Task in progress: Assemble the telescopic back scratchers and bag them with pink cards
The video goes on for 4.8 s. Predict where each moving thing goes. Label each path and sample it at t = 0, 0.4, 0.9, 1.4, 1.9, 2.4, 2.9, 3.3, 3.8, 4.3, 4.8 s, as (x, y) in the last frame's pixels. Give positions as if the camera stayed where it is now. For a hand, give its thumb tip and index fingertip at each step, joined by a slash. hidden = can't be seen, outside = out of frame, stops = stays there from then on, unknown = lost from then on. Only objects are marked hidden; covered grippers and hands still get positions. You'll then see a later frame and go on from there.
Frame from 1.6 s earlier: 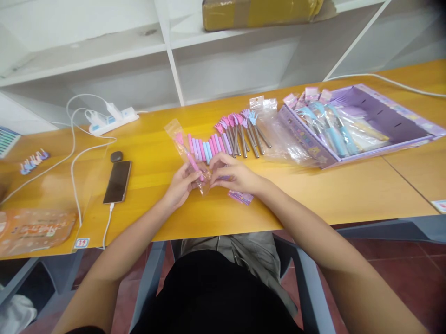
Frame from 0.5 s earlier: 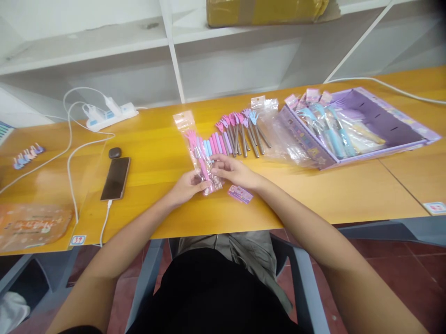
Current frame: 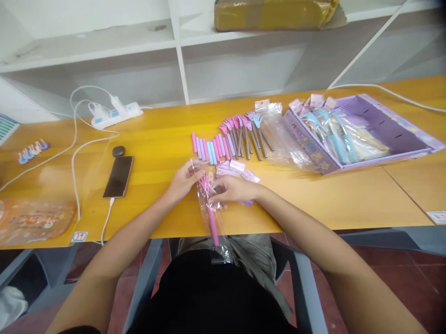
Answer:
pink back scratcher in clear bag: (210, 209) (205, 215) (204, 221) (207, 226) (208, 228) (210, 228) (211, 228) (213, 226) (212, 224) (212, 225) (210, 212)
pink label card: (237, 166) (236, 165) (230, 160) (211, 165) (209, 176) (209, 181) (208, 185) (209, 181) (208, 177) (210, 177) (210, 166)
left hand: (206, 171)/(205, 165) (200, 166)/(198, 175) (202, 166)/(200, 177) (214, 177)/(211, 177) (215, 179)/(212, 178) (214, 179)/(211, 178) (209, 176)/(211, 177) (215, 184)/(215, 178) (216, 186)/(215, 180) (213, 177)/(214, 183) (215, 187)/(212, 173)
right hand: (207, 203)/(212, 202) (234, 167)/(242, 165) (230, 161)/(236, 162) (214, 165)/(218, 161) (213, 175)/(211, 161) (215, 173)/(209, 162) (211, 174)/(210, 162) (212, 169)/(214, 157) (212, 177)/(209, 167) (210, 179)/(209, 167) (212, 172)/(213, 161)

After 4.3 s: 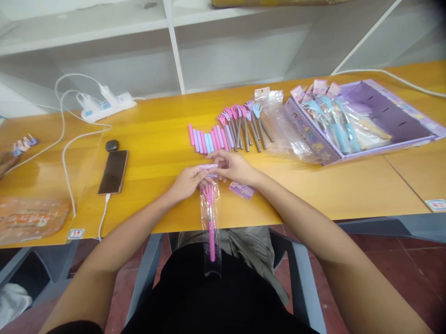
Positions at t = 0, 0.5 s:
pink back scratcher in clear bag: (211, 219) (209, 206)
pink label card: (208, 170) (208, 159)
left hand: (211, 170)/(213, 176) (214, 181)/(210, 166)

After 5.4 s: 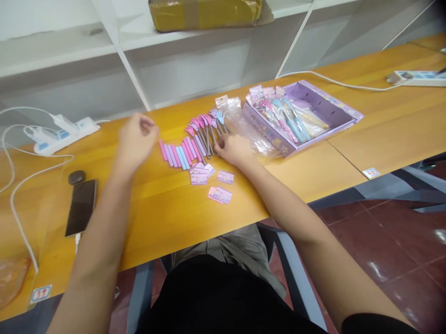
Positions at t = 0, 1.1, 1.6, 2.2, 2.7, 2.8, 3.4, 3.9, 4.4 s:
telescopic metal shaft with pink claw: (217, 137) (221, 119) (227, 156) (230, 156) (229, 159) (228, 159) (216, 154) (212, 169) (206, 178)
pink handle grip: (163, 151) hidden (186, 177) (191, 181) (191, 180) (190, 180) (178, 176) (180, 180) (185, 186)
left hand: (153, 127)/(155, 130) (174, 173)/(176, 174) (188, 179)/(191, 178) (191, 182)/(197, 182) (190, 184)/(198, 178) (190, 183)/(198, 175) (183, 177)/(187, 170) (181, 182)/(184, 177) (186, 185)/(187, 182)
right hand: (215, 143)/(221, 146) (214, 143)/(217, 144) (208, 156)/(205, 163) (207, 163)/(199, 167) (202, 165)/(195, 171) (201, 163)/(194, 169) (249, 115)/(233, 128) (220, 142)/(214, 150) (206, 157)/(202, 166)

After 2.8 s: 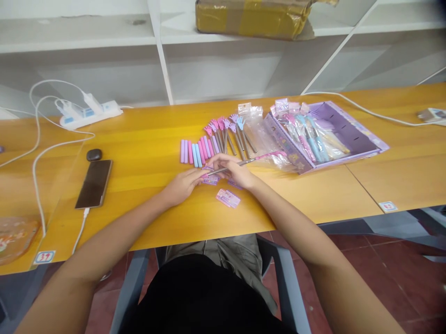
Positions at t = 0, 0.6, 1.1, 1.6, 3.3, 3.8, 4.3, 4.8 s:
telescopic metal shaft with pink claw: (245, 162) (233, 155) (227, 169) (220, 176) (227, 185) (226, 199) (224, 191) (204, 200)
pink handle grip: (203, 175) (193, 170) (194, 174) (199, 180) (108, 204) (114, 212) (154, 204) (187, 203)
left hand: (202, 179)/(210, 173) (196, 172)/(201, 166) (194, 176)/(196, 172) (199, 180)/(200, 177) (107, 201)/(114, 197) (116, 206)/(113, 215) (152, 199)/(148, 207) (183, 200)/(180, 204)
right hand: (218, 161)/(210, 166) (275, 123)/(254, 133) (241, 143)/(233, 151) (225, 156)/(219, 164) (331, 171)/(319, 172) (328, 194)/(321, 191) (295, 190)/(281, 182) (225, 199)/(225, 200)

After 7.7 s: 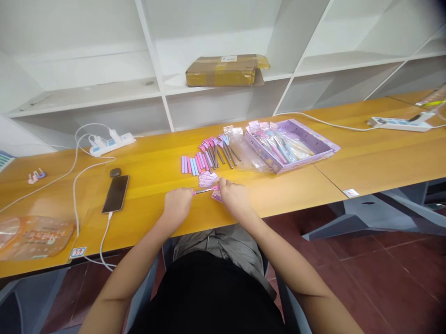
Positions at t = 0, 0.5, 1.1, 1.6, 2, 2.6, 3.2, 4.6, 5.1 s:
telescopic metal shaft with pink claw: (206, 190) (206, 195) (209, 190) (220, 194) (222, 196) (218, 192) (205, 194) (205, 157) (205, 158)
pink handle grip: (193, 193) (196, 197) (159, 195) (136, 201) (136, 206) (165, 201) (194, 197) (195, 177) (194, 178)
left hand: (189, 193)/(188, 197) (191, 197)/(190, 201) (155, 194)/(153, 200) (131, 200)/(130, 208) (132, 204)/(131, 213) (158, 201)/(157, 208) (191, 197)/(190, 202) (200, 182)/(199, 177) (199, 181)/(199, 176)
right hand: (227, 185)/(224, 186) (213, 191)/(215, 188) (260, 178)/(255, 179) (302, 183)/(290, 180) (295, 182)/(293, 182) (265, 177)/(274, 186) (214, 188)/(212, 190) (245, 156)/(249, 147) (253, 153)/(252, 149)

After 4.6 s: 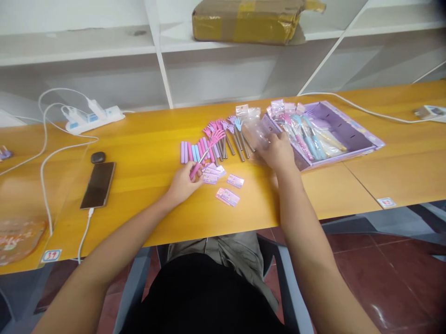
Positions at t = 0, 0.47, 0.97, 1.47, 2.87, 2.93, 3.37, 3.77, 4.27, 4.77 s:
telescopic metal shaft with pink claw: (210, 146) (210, 147) (206, 144) hidden (195, 164) (194, 164) (187, 156) (177, 153) (175, 160) (161, 162)
pink handle grip: (195, 171) (195, 172) (196, 172) hidden (212, 169) (212, 169) (211, 163) (211, 159) (211, 162) (199, 165)
clear plastic sleeve bag: (259, 135) (259, 135) (235, 117) (199, 171) (149, 146) (152, 146) (145, 147) (146, 149) (155, 161) (163, 163)
left hand: (201, 177)/(201, 171) (200, 176)/(200, 169) (206, 174)/(209, 166) unknown
right hand: (259, 146)/(265, 136) (269, 143)/(268, 138) (228, 152)/(222, 142) (213, 157)/(212, 157) (210, 168)/(219, 179) (210, 169)/(214, 177) (215, 164)/(211, 159) (225, 165)/(217, 159) (227, 165)/(218, 161) (213, 169)/(216, 164)

